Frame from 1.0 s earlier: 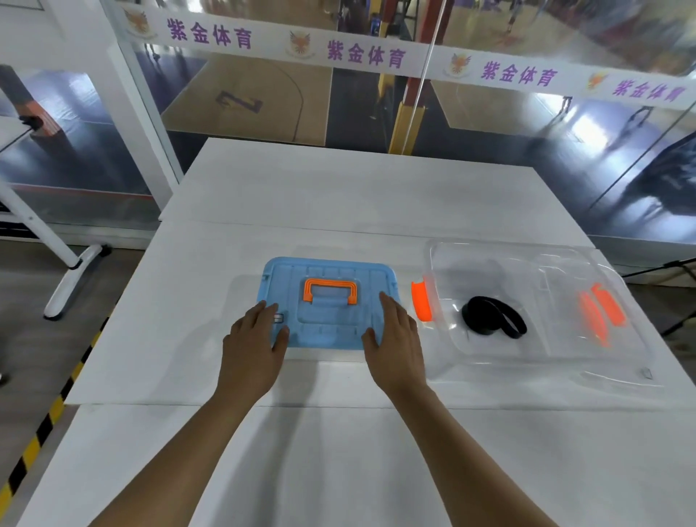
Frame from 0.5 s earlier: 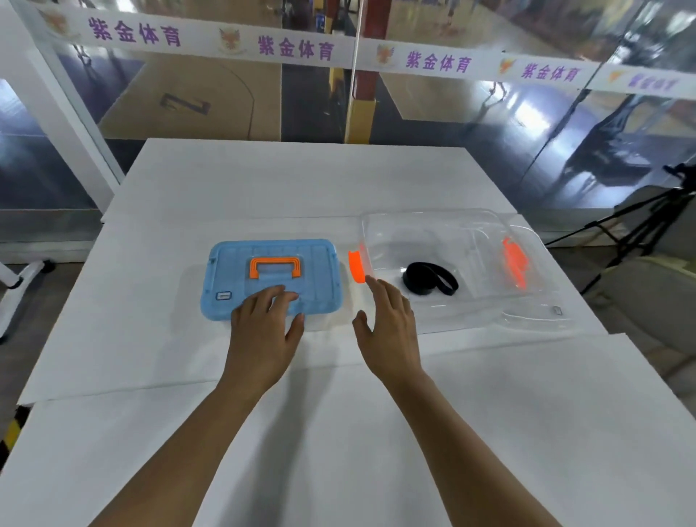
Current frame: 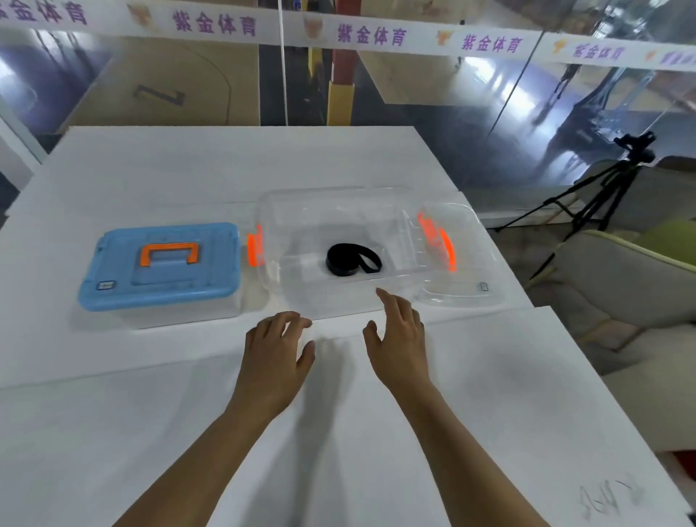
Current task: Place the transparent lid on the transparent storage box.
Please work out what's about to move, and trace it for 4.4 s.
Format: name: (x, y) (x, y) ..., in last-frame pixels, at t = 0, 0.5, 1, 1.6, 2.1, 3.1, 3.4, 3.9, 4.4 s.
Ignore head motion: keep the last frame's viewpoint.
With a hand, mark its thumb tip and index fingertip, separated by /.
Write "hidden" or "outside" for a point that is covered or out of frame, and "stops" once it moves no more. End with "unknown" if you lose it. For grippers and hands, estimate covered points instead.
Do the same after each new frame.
transparent lid with orange handle: (448, 251) (448, 251) (449, 253) (480, 313) (514, 387) (468, 287) (399, 250) (347, 236) (348, 236)
left hand: (309, 340)/(307, 326) (441, 349)/(447, 330) (434, 315)/(446, 295) (511, 406)/(523, 386) (457, 375)/(447, 341) (399, 290)/(395, 258) (331, 268)/(317, 244) (274, 260)/(260, 246) (264, 243)/(253, 247)
right hand: (373, 325)/(380, 292) (486, 328)/(488, 304) (501, 337)/(505, 317) (541, 364)/(557, 374) (609, 444)/(622, 448) (580, 303)/(579, 299) (502, 253)/(504, 235) (438, 229)/(435, 218) (436, 228)/(449, 219)

